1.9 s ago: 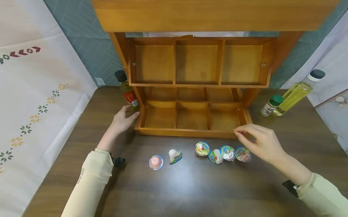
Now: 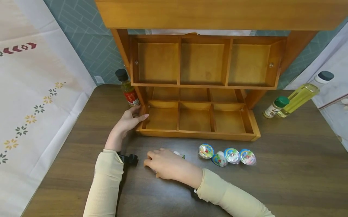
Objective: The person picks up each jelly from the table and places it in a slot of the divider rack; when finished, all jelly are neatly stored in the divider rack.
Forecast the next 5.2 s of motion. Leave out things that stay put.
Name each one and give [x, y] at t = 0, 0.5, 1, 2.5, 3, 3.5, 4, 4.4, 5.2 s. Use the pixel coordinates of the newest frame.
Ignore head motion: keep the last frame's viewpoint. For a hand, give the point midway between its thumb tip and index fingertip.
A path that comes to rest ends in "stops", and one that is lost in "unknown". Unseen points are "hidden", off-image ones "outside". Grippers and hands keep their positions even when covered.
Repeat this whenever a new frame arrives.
pink jelly cup: [155, 168] [154, 167] [149, 163] [158, 120] [154, 110] stops
right hand: [149, 173] [151, 167] [148, 168] [153, 117] [151, 110] [152, 113] [153, 111] [151, 112] [159, 121]

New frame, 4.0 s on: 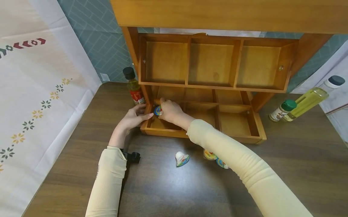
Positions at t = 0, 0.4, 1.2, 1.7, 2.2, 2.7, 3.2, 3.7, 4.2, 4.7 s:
white jelly cup: [182, 159] [182, 159] [182, 159] [182, 159] [182, 159] [180, 162] [174, 164] [175, 161] [181, 162] [180, 145]
right hand: [158, 110] [156, 111] [164, 121] [173, 139] [182, 157] [180, 159] [173, 162] [174, 161] [178, 163] [177, 146]

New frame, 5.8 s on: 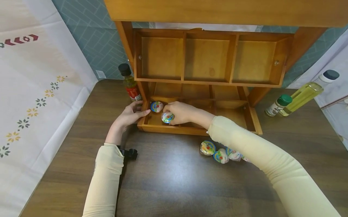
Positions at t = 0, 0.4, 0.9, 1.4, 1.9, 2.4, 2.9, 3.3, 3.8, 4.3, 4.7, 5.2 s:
yellow jelly cup: [208, 148] [208, 148] [208, 148] [208, 148] [208, 148] [209, 149] [209, 149] [209, 147] [205, 129] [192, 108] [190, 104] [190, 108]
right hand: [165, 118] [163, 118] [166, 117] [174, 124] [194, 142] [203, 151] [203, 152] [204, 150] [199, 131] [187, 110] [185, 106] [185, 110]

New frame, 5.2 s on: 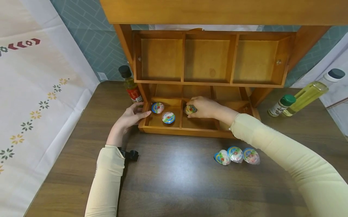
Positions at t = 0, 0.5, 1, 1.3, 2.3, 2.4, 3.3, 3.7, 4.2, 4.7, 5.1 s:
white jelly cup: [222, 157] [222, 157] [222, 157] [222, 157] [223, 158] [223, 159] [218, 151] [215, 136] [210, 121] [206, 118] [202, 120]
right hand: [186, 111] [186, 110] [197, 118] [205, 129] [221, 159] [220, 160] [214, 151] [211, 138] [206, 122] [202, 119] [199, 121]

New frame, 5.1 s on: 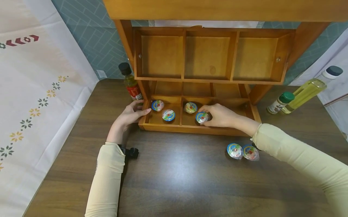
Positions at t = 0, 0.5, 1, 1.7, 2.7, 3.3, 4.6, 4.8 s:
white jelly cup: [235, 151] [235, 151] [235, 151] [235, 151] [236, 150] [241, 138] [229, 111] [227, 110]
right hand: [199, 118] [201, 118] [214, 125] [238, 144] [232, 151] [238, 140] [226, 110] [224, 109]

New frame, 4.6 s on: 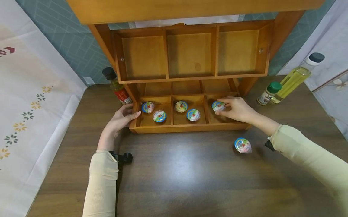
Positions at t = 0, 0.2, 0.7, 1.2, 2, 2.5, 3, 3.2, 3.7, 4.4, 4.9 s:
pink jelly cup: [243, 145] [243, 145] [243, 145] [243, 145] [243, 145] [243, 145] [243, 147] [243, 145] [244, 143] [234, 111] [229, 112]
right hand: [216, 106] [214, 105] [211, 104] [216, 106] [234, 125] [247, 139] [240, 150] [240, 148] [242, 145] [232, 114] [228, 113]

